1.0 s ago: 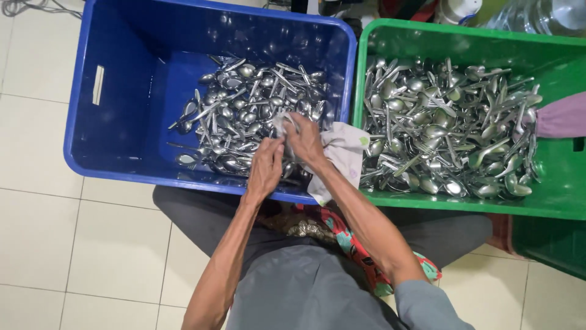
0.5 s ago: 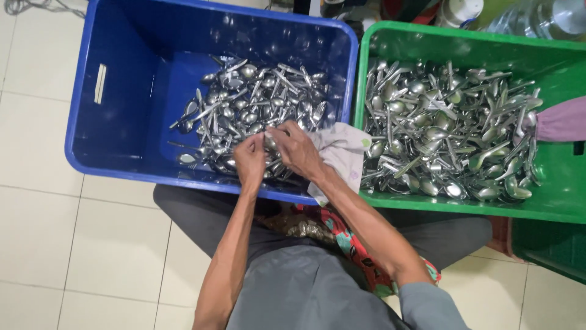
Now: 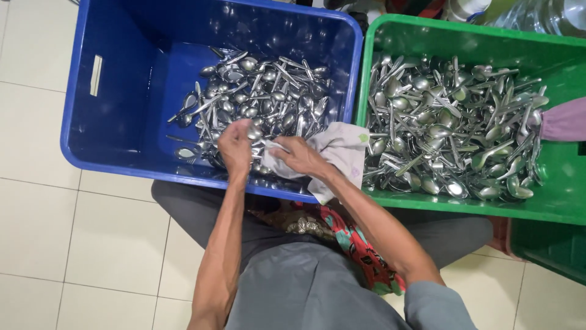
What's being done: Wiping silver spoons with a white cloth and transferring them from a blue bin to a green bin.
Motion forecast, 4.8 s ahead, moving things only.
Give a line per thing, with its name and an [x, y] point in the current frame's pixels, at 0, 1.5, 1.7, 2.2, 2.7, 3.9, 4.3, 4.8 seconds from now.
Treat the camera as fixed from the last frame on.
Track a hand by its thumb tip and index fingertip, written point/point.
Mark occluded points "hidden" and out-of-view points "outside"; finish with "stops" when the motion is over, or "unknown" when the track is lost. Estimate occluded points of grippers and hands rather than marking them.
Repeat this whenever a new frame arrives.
white patterned cloth: [337, 156] [341, 158] [340, 157] [338, 157] [340, 154] [374, 219] [341, 166] [344, 190]
silver spoon: hidden [286, 131] [270, 136] [263, 141] [338, 79] hidden hidden hidden
left hand: [246, 123]/[251, 121] [283, 148]/[285, 130] [267, 130]/[258, 124] [253, 133]/[253, 131] [281, 92]/[268, 69] [335, 211]/[343, 204] [313, 155]/[313, 142] [346, 192]/[355, 192]
right hand: [274, 154]/[272, 151] [281, 133]/[282, 126] [279, 142]/[280, 141] [273, 153]/[272, 145] [281, 152]/[282, 142] [402, 220]/[386, 214] [364, 161]/[358, 157] [357, 227]/[328, 184]

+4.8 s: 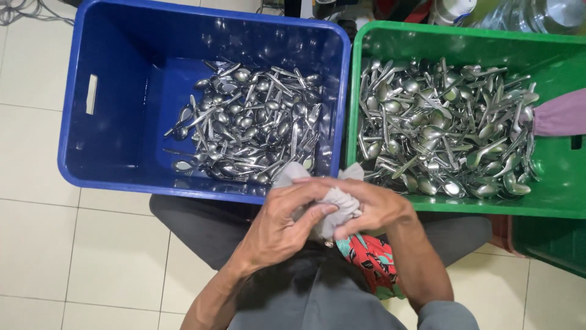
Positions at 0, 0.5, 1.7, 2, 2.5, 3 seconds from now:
white patterned cloth: [330, 202] [354, 150] [339, 149] stops
left hand: [330, 205]/[340, 204] [357, 245]/[349, 231] [297, 129]/[291, 126] [274, 167]/[272, 174] [233, 153]/[236, 155] [246, 133]/[251, 147]
right hand: [345, 237]/[316, 195] [366, 95]/[367, 80] [344, 90]/[338, 94] [345, 86]/[337, 91] [342, 87]/[335, 91] [332, 87]/[327, 77]

